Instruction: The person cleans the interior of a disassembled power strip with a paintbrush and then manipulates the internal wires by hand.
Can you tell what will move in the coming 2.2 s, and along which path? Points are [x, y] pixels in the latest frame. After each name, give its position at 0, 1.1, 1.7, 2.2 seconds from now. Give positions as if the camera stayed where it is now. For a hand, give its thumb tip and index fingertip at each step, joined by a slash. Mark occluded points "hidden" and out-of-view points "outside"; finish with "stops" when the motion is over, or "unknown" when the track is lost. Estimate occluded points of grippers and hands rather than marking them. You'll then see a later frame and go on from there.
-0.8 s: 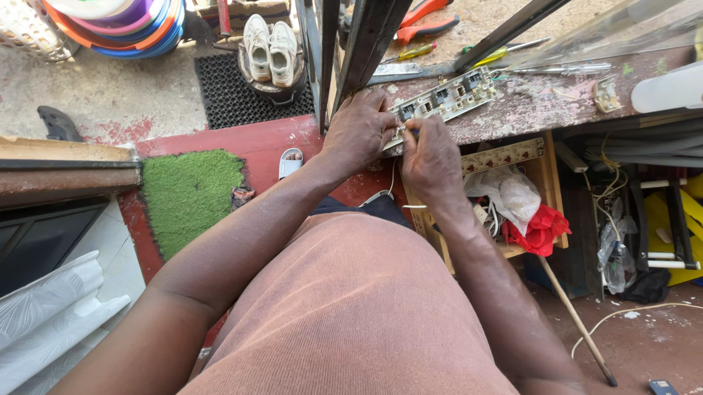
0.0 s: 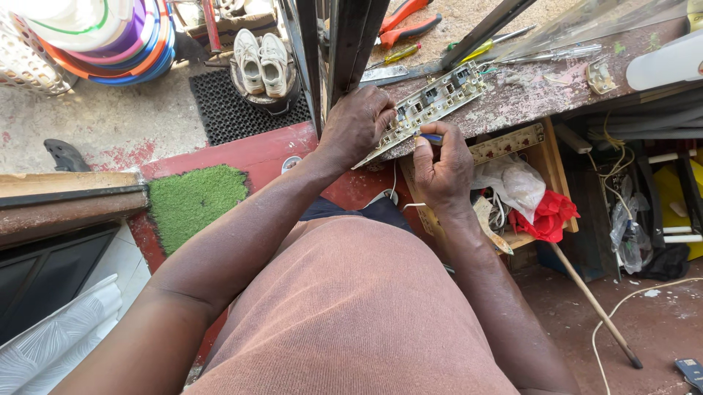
small blue-handled tool: [429, 137] [417, 124] [424, 124] [419, 126]
right hand: [421, 139]/[428, 129] [408, 124]/[413, 114] [417, 127]/[420, 119] [411, 129]/[415, 118]

